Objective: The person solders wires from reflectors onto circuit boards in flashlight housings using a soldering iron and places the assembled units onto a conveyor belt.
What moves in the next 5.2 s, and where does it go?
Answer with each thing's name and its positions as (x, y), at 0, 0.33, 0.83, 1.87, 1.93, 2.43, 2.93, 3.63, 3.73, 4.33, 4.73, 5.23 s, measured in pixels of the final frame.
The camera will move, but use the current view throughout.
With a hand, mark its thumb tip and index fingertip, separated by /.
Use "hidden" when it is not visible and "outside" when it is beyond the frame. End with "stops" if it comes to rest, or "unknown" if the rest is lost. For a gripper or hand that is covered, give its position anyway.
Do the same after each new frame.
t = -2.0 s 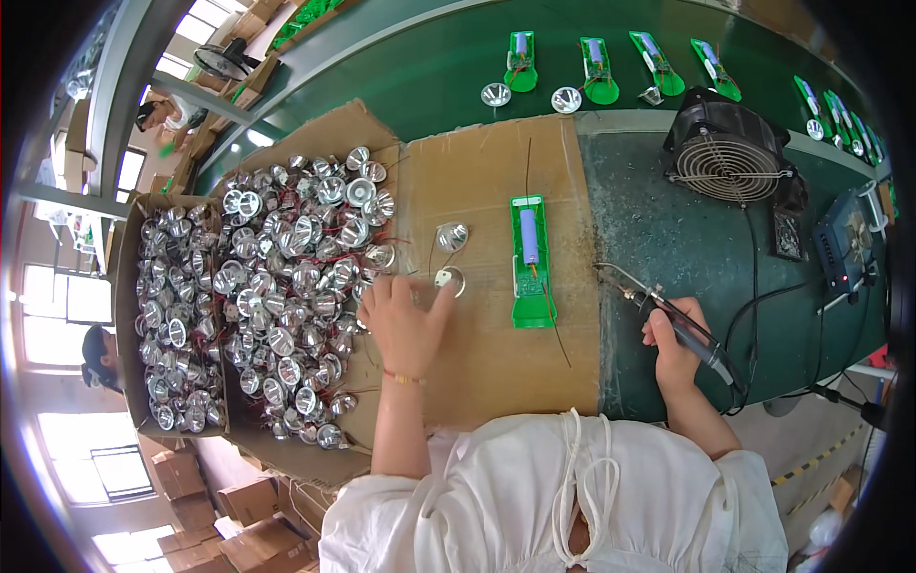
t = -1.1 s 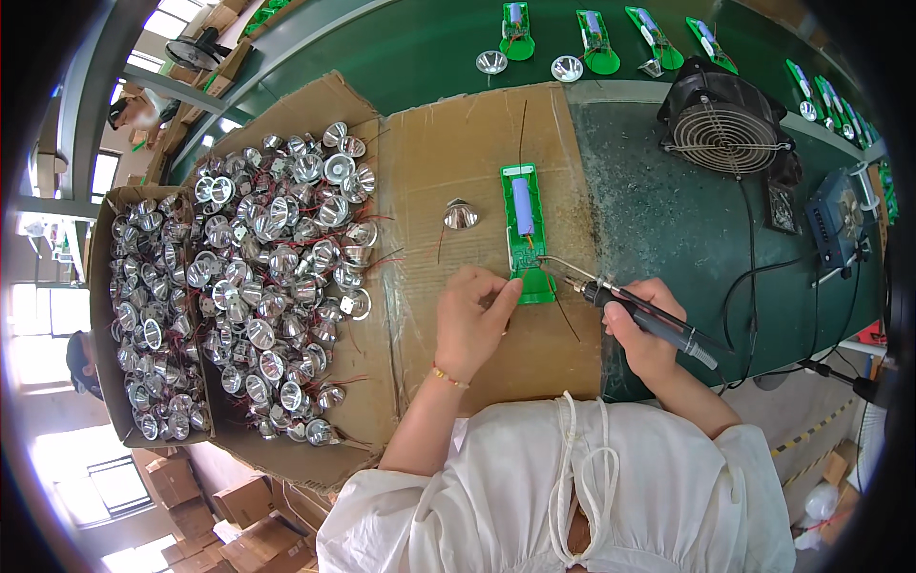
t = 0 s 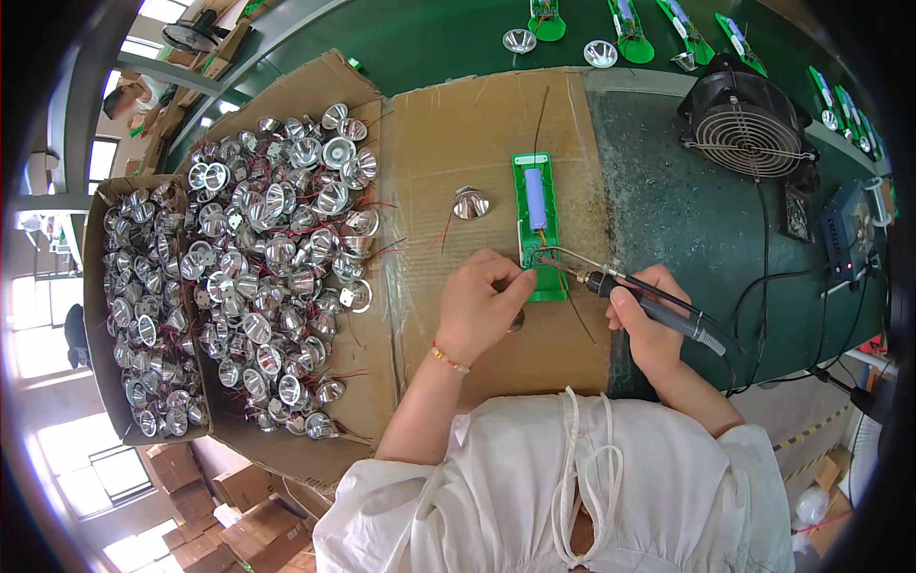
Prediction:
soldering iron: (651, 305) (674, 309) (650, 304) (690, 297) (681, 297) (677, 288) (649, 315) (661, 285) (664, 285) (670, 292) (695, 285) (697, 291)
green flashlight housing: (538, 226) (538, 226) (538, 226) (537, 135) (518, 81) (539, 20) stops
green flashlight housing: (353, 63) (353, 63) (353, 63) (353, 63) (353, 63) (353, 63) (404, 104) (512, 207) (526, 220) stops
silver reflector with wires: (515, 321) (517, 321) (520, 320) (553, 231) (535, 160) (512, 65) stops
silver reflector with wires: (469, 203) (469, 203) (469, 203) (469, 203) (469, 203) (469, 203) (469, 203) (469, 203) (469, 203) (469, 203) (469, 203) (451, 233)
right hand: (615, 290)/(623, 287) (645, 287)/(650, 289) (614, 290)/(624, 289) (663, 274)/(667, 279) (655, 277)/(661, 281) (651, 274)/(658, 275) (626, 296)/(637, 289) (640, 267)/(641, 265) (642, 265)/(643, 264) (643, 268)/(644, 268) (672, 263)/(675, 265) (674, 265)/(675, 266)

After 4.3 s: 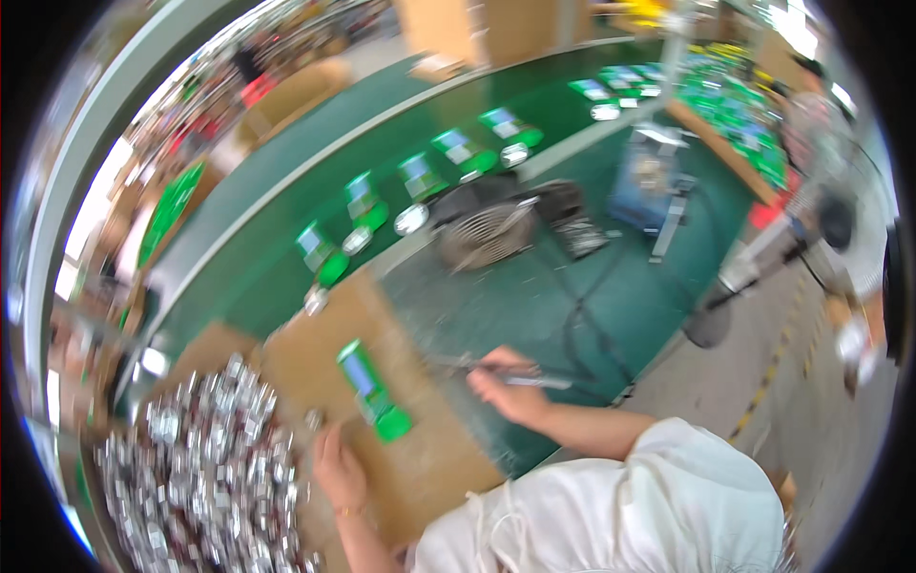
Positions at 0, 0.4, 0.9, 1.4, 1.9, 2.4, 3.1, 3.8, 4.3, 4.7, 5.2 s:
soldering iron: (508, 372) (516, 357) (520, 359) (522, 365) (478, 393) (478, 390) (496, 397) (486, 397) (523, 373) (525, 367) (529, 386)
green flashlight housing: (372, 390) (372, 390) (372, 390) (372, 390) (372, 390) (372, 390) (372, 390) (372, 390) (372, 390) (363, 371) (303, 249)
silver reflector with wires: (313, 420) (313, 420) (324, 425) (359, 457) hidden hidden (368, 447) (389, 445) (389, 451) (391, 426) (298, 285)
left hand: (336, 444)/(335, 423) (318, 443)/(306, 436) (344, 433)/(344, 440) (367, 430)/(364, 427) (386, 412)/(386, 419) (388, 412)/(388, 420) (383, 416)/(386, 421) (401, 411)/(399, 417) (397, 410)/(394, 417) (380, 403)/(380, 407) (262, 291)/(234, 280)
right hand: (474, 372)/(479, 370) (489, 356)/(495, 354) (490, 356)/(496, 355) (491, 366)/(496, 360) (447, 401)/(455, 391) (450, 393)/(456, 386) (467, 399)/(475, 388) (456, 402)/(463, 394) (496, 369)/(502, 363) (498, 364)/(502, 359) (502, 396)/(510, 380)

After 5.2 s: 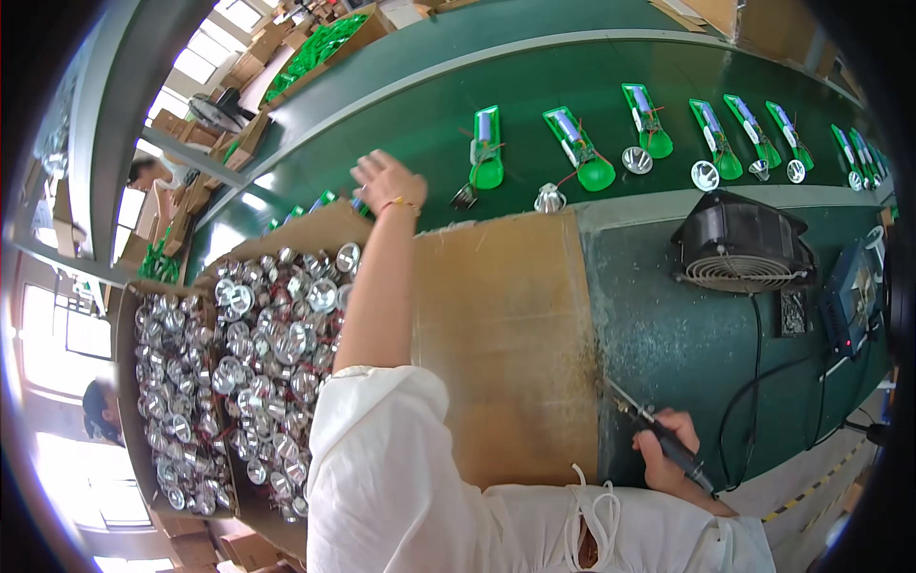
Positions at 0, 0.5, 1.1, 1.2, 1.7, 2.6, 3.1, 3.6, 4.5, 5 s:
soldering iron: (667, 441) (665, 439) (675, 428) (672, 427) (676, 436) (629, 453) (634, 454) (640, 459) (649, 453) (682, 420)
green flashlight housing: (362, 205) (439, 220) (519, 398) (519, 398) (519, 398) (519, 398) (519, 398) (519, 398) (519, 398) (522, 384)
silver reflector with wires: hidden hidden hidden hidden (341, 403) hidden hidden hidden hidden (511, 472)
left hand: (406, 177)/(373, 153) (459, 200)/(430, 163) (381, 347)/(368, 342) (372, 346)/(366, 347) (373, 357)/(347, 348) (514, 419)/(508, 422) (514, 418)/(508, 421) (514, 424)/(514, 422) (522, 418)/(515, 420) (516, 404)/(509, 409)
right hand: (638, 435)/(653, 423) (638, 430)/(651, 419) (651, 412)/(657, 405) (650, 411)/(655, 405) (649, 419)/(655, 410) (595, 445)/(606, 437) (601, 443)/(611, 435) (610, 447)/(619, 440) (624, 437)/(632, 432) (658, 402)/(665, 401)

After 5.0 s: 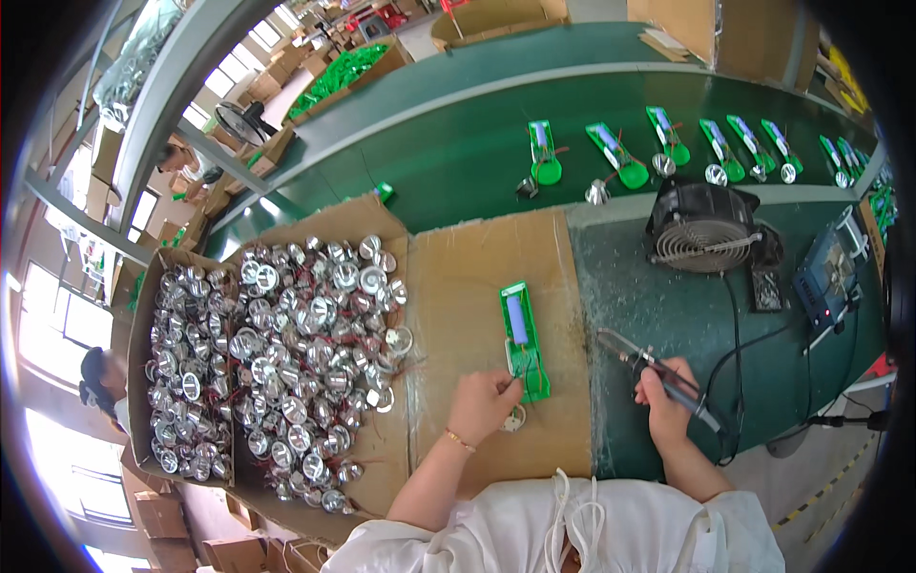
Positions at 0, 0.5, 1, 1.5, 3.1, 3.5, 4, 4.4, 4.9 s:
soldering iron: (671, 387) (661, 392) (656, 399) (675, 382) (604, 426) (613, 425) (619, 433) (608, 434) (625, 432)
green flashlight housing: (522, 341) (501, 169) stops
green flashlight housing: (382, 193) (382, 193) (415, 155) (500, 345) (519, 363) stops
silver reflector with wires: (512, 417) (480, 211) stops
left hand: (516, 375)/(509, 383) (437, 173)/(424, 169) (404, 171)/(406, 151) (510, 311)/(495, 294) (500, 394)/(494, 400) (499, 394)/(495, 400) (498, 395)/(492, 399) (509, 403)/(503, 404) (507, 402)/(500, 404)
right hand: (646, 370)/(654, 371) (637, 387)/(649, 381) (626, 386)/(638, 381) (642, 363)/(648, 361) (572, 417)/(584, 412) (584, 413)/(593, 410) (585, 421)/(595, 417) (577, 424)/(589, 420) (592, 419)/(601, 415)

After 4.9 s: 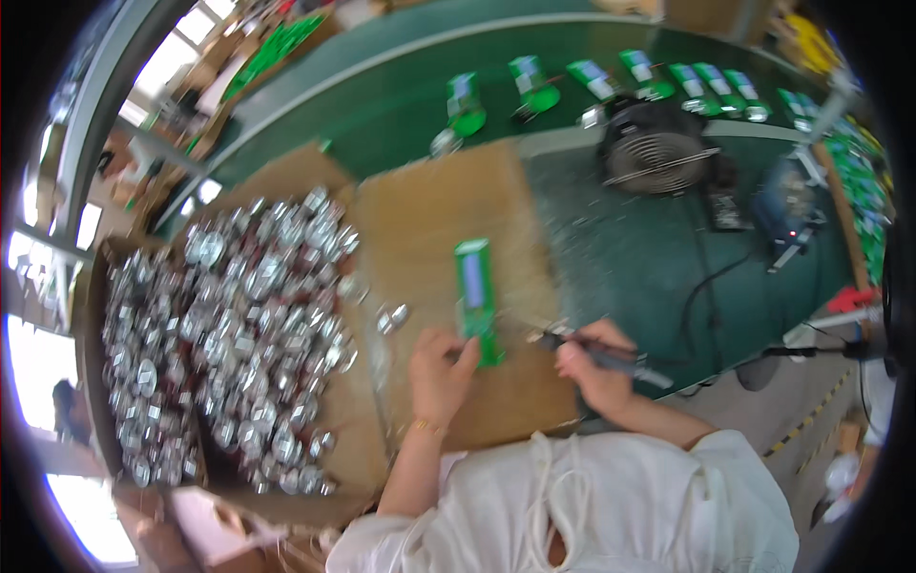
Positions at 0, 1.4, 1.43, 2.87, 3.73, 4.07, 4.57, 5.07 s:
soldering iron: (601, 355) (629, 311) (631, 310) (630, 298) (632, 298) (633, 299) (635, 301) hidden
left hand: (470, 343)/(462, 347) (396, 160)/(371, 150) (405, 166)/(378, 154) (227, 343)/(204, 330) (254, 332)/(228, 315) (263, 333)/(237, 311) (277, 335)/(248, 306) (264, 326)/(235, 295)
right hand: (563, 346)/(572, 341) (604, 299)/(611, 298) (606, 297)/(611, 297) (607, 282)/(611, 284) (609, 282)/(613, 284) unknown

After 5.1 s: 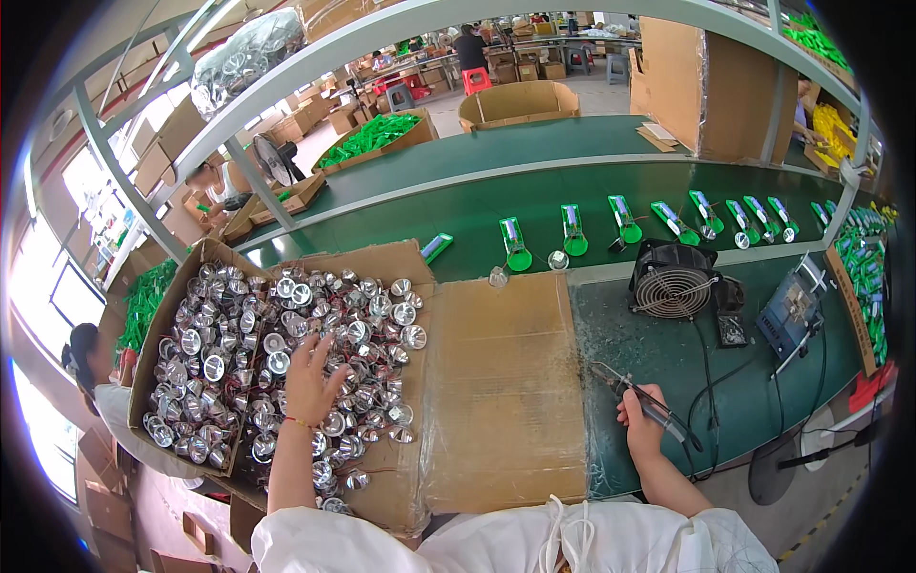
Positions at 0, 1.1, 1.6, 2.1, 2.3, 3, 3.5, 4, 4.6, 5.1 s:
green flashlight housing: hidden hidden (423, 246) (423, 246) (423, 246) (423, 246) (423, 246) (423, 246) (420, 252) (515, 328)
left hand: (341, 367)/(326, 335) (313, 375)/(297, 360) (317, 375)/(299, 362) (326, 378)/(308, 365) (327, 379)/(310, 364) (294, 364)/(280, 356) (324, 370)/(305, 351) (355, 331)/(338, 299) (453, 263)/(439, 238) (508, 353)/(511, 319)

